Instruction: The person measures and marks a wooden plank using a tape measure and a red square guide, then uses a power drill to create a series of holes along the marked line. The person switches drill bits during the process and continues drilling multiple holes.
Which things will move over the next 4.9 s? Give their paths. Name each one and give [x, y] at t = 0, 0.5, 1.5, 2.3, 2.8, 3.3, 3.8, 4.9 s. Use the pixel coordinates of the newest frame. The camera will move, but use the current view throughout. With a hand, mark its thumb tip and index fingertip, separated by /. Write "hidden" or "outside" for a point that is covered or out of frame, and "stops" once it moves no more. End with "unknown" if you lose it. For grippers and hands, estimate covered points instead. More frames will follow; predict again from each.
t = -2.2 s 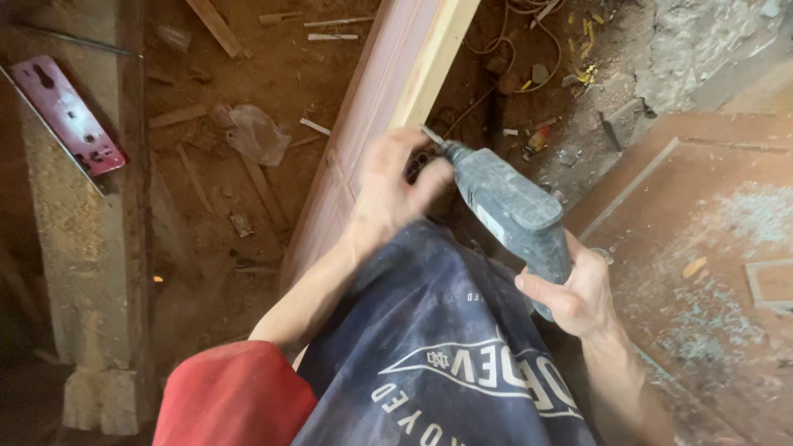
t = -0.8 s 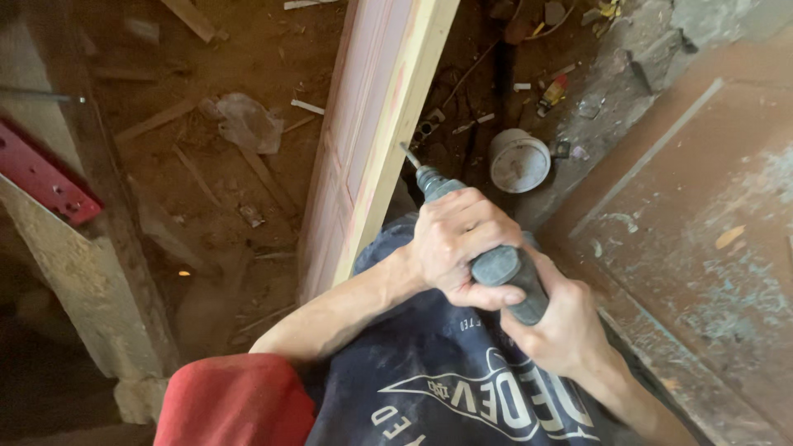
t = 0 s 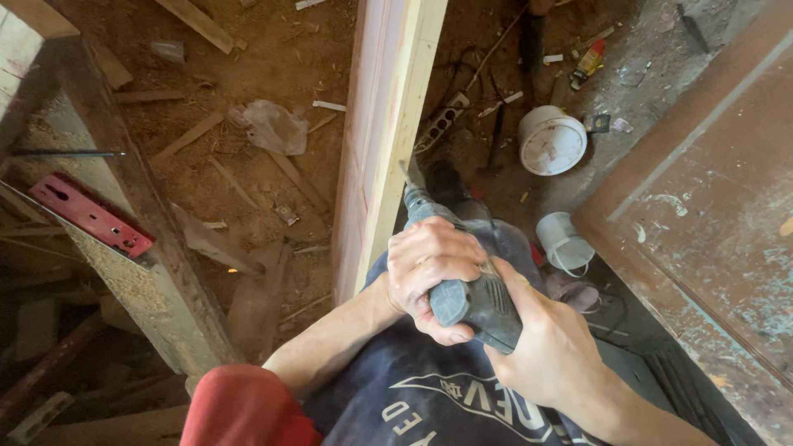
gray power drill: [456, 278] [452, 273] [446, 268] [446, 260] [448, 257] [446, 262] [439, 252] [439, 258]
left hand: [473, 331]/[474, 269] [466, 327]/[466, 266] [458, 321]/[455, 264] [456, 307]/[452, 254] [455, 303]/[452, 248] [452, 304]/[451, 255] [454, 293]/[443, 254] [458, 299]/[447, 262]
right hand: [483, 339]/[499, 253] [483, 331]/[493, 249] [473, 324]/[478, 246] [471, 313]/[474, 244] [476, 312]/[484, 242] [473, 310]/[476, 248] [474, 309]/[475, 248] [474, 319]/[478, 255]

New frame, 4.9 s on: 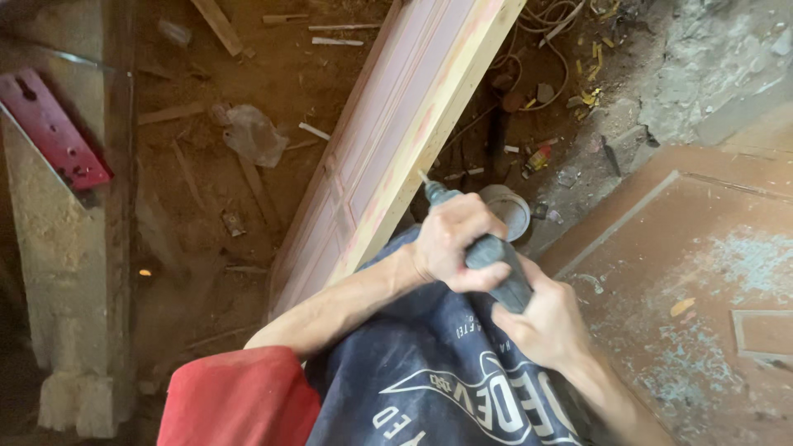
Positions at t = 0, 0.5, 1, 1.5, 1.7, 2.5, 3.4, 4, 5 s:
gray power drill: [481, 243] [490, 252] [493, 250] [482, 252] [483, 251] [483, 255] [503, 265] [560, 281] [550, 256]
left hand: [505, 275]/[499, 241] [515, 288]/[503, 249] [518, 285]/[504, 239] [503, 286]/[501, 237] [502, 285]/[500, 237] [497, 286]/[499, 240] [516, 258]/[510, 231] [577, 235]/[555, 221] [554, 232]/[537, 208]
right hand: [498, 306]/[505, 252] [502, 315]/[515, 262] [512, 316]/[519, 275] [501, 312]/[508, 257] [498, 306]/[507, 251] [495, 306]/[501, 252] [502, 299]/[512, 262] [552, 329]/[558, 287] [550, 306]/[561, 257]

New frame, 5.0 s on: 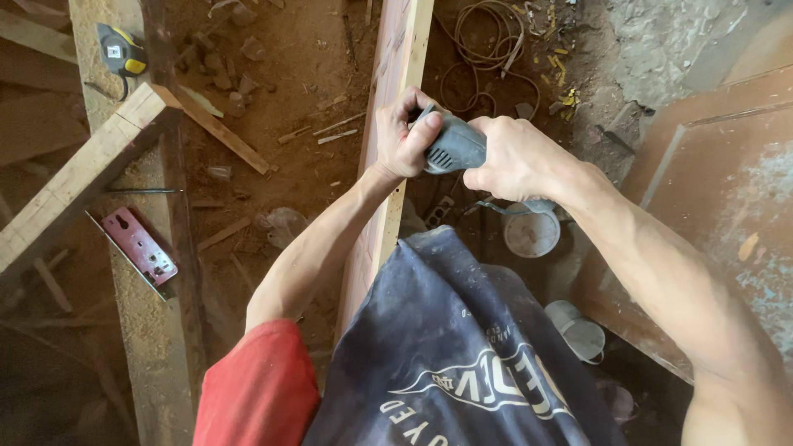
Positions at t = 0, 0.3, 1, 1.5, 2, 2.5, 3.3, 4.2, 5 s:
gray power drill: [456, 144] [453, 149] [450, 146] [449, 149] [448, 150] [449, 150] [508, 107] [479, 132] [473, 129]
left hand: [437, 118]/[435, 117] [438, 124]/[434, 119] [431, 134]/[434, 118] [432, 138]/[431, 122] [433, 142]/[428, 124] [435, 145]/[427, 126] [482, 76]/[465, 77] [467, 103]/[458, 100] [460, 117]/[454, 100]
right hand: [472, 179]/[473, 146] [471, 182]/[470, 144] [472, 178]/[464, 133] [471, 177]/[461, 128] [470, 177]/[460, 129] [472, 175]/[457, 129] [507, 151]/[514, 100] [492, 166]/[494, 127] [487, 162]/[488, 113]

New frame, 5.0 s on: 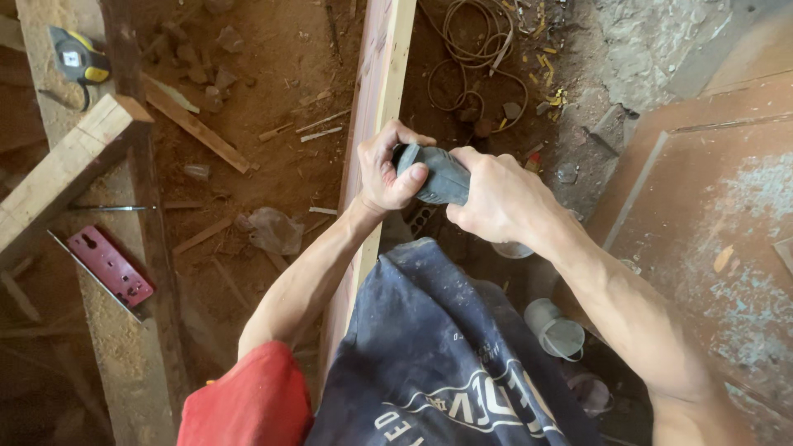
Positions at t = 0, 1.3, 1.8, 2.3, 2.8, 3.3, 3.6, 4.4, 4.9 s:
gray power drill: [440, 175] [437, 177] [435, 181] [444, 166] [463, 148] [454, 148] [451, 149] [444, 140] [442, 133]
left hand: [425, 167]/[423, 142] [422, 173]/[418, 149] [421, 175]/[418, 151] [432, 143]/[428, 133] [449, 115]/[435, 114] [446, 119]/[433, 116] [443, 132]/[431, 119] [430, 132]/[425, 111] [428, 126]/[426, 105]
right hand: [452, 209]/[455, 157] [452, 208]/[454, 160] [449, 212]/[452, 164] [455, 199]/[454, 151] [466, 190]/[466, 142] [465, 182]/[468, 131] [463, 186]/[465, 140] [460, 174]/[458, 123] [458, 165]/[457, 116]

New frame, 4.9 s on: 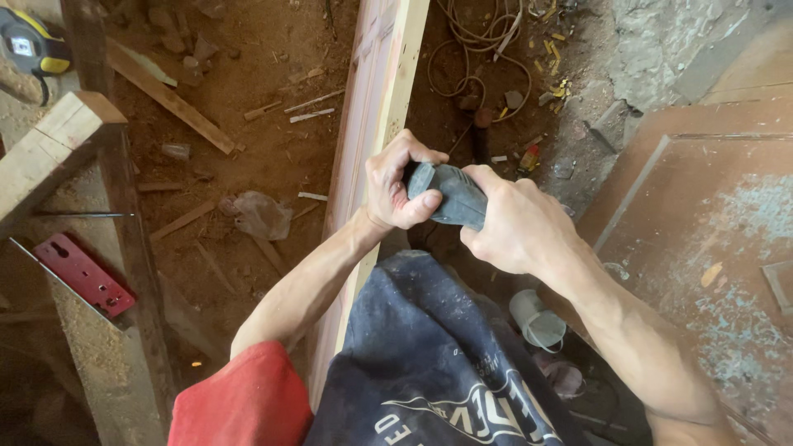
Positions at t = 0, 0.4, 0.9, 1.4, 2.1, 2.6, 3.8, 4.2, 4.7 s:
gray power drill: [452, 196] [450, 193] [446, 189] [492, 161] [476, 164] [459, 170] [455, 161] stops
left hand: [439, 196]/[436, 160] [437, 195]/[430, 161] [430, 175]/[427, 155] [473, 123]/[454, 111] [464, 130]/[450, 120] [444, 148]/[437, 127] [441, 154]/[435, 122] stops
right hand: [467, 232]/[467, 173] [466, 228]/[465, 170] [459, 229]/[461, 174] [498, 217]/[496, 155] [482, 211]/[482, 151] [476, 208]/[478, 154] [470, 197]/[468, 137] [473, 195]/[471, 134] [472, 192]/[470, 129]

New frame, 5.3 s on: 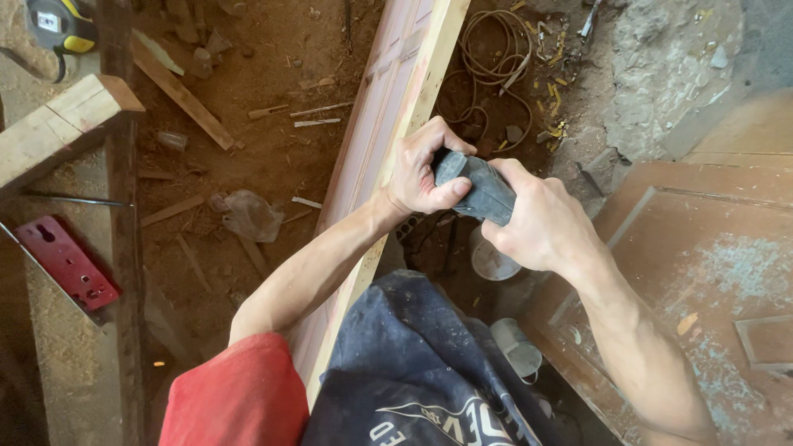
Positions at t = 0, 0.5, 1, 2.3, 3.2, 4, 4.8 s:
gray power drill: [478, 188] [478, 187] [474, 182] [504, 205] [494, 203] [492, 201] [487, 201]
left hand: [469, 186]/[460, 152] [469, 185]/[457, 151] [466, 180]/[454, 151] [498, 175]/[480, 161] [491, 189]/[474, 165] [487, 193]/[476, 163] [482, 196]/[468, 167]
right hand: [490, 223]/[490, 165] [489, 220]/[489, 164] [487, 217]/[487, 161] [515, 254]/[513, 193] [504, 245]/[512, 189] [506, 242]/[513, 183] [499, 240]/[504, 186]

